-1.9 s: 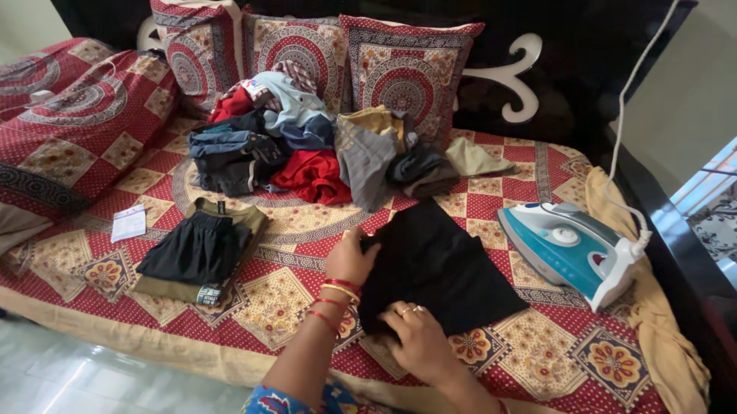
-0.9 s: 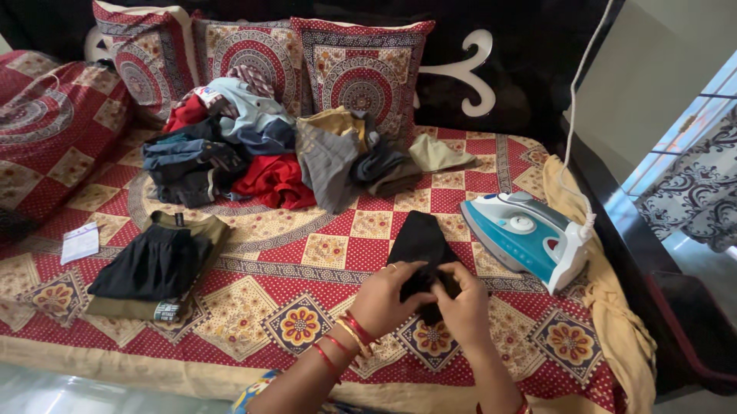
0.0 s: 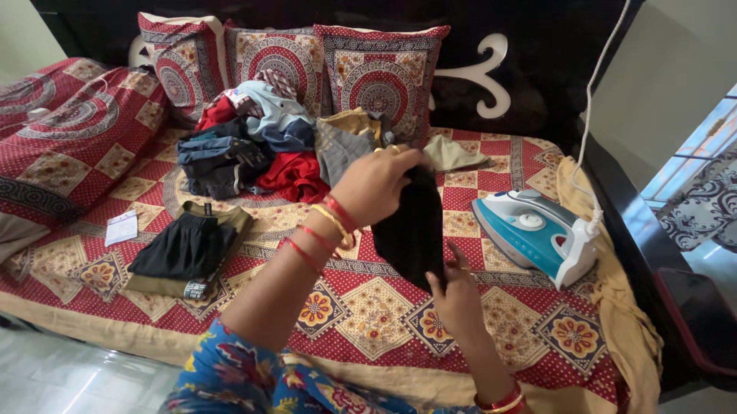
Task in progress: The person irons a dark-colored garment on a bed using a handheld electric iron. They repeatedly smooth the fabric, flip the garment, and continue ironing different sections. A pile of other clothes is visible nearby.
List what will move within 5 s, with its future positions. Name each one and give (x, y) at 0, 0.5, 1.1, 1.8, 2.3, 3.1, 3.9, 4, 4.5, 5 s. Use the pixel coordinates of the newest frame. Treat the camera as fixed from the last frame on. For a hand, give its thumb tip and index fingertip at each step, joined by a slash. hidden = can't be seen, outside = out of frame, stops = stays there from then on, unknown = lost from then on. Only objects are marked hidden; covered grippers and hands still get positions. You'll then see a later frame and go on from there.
small black garment: (412, 230) (394, 232) (378, 253) (382, 253) (384, 251) (378, 256) (404, 248) stops
left hand: (407, 181)/(424, 164) (375, 166)/(397, 151) (316, 192)/(323, 171) (313, 212)/(320, 196) (317, 209)/(326, 196) (319, 212)/(321, 196) (338, 261)/(352, 257) (335, 270)/(350, 268) (402, 260)/(402, 257) (429, 291)/(415, 254)
right hand: (427, 274)/(435, 264) (426, 274)/(436, 271) (478, 268)/(480, 247) (477, 281)/(484, 269) (485, 277)/(484, 260) (494, 276)/(500, 267) (488, 293)/(481, 284) (487, 304)/(481, 293) (476, 275)/(465, 265) (436, 265)/(459, 241)

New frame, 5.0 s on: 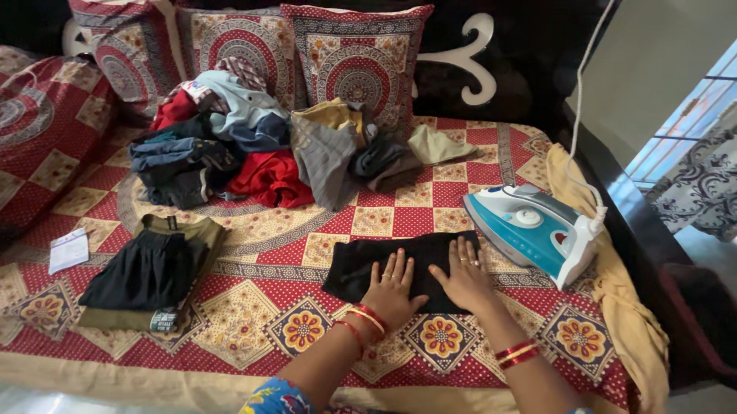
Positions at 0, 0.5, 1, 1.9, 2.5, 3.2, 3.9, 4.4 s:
small black garment: (409, 269) (407, 269) (405, 270) (393, 273) stops
teal and white electric iron: (532, 230) (532, 230) (532, 230) (521, 219) (482, 276) (496, 297) (441, 270) (438, 281)
left hand: (426, 298)/(409, 258) (421, 304)/(396, 260) (433, 314)/(408, 268) (419, 300)/(419, 276) (416, 303)/(416, 282) (412, 301)/(409, 290) (398, 289)/(389, 285) (326, 216)/(324, 211)
right hand: (431, 268)/(454, 241) (453, 265)/(471, 241) (469, 267)/(491, 262) (509, 203)/(537, 192) (474, 252)/(498, 240) (488, 278)/(504, 259) (437, 259)/(446, 233) (428, 272)/(435, 245)

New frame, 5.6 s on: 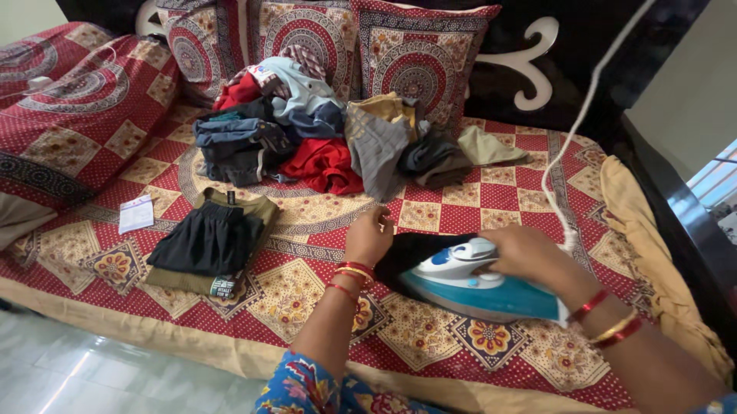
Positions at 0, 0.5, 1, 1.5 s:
teal and white electric iron: (478, 283) (490, 266) (498, 268) (531, 284)
left hand: (391, 222)/(386, 213) (411, 277)/(375, 214) (413, 275)/(381, 212) (461, 282)/(437, 233)
right hand: (482, 269)/(480, 249) (495, 251)/(493, 229) (493, 260)/(501, 239) (532, 276)/(539, 247)

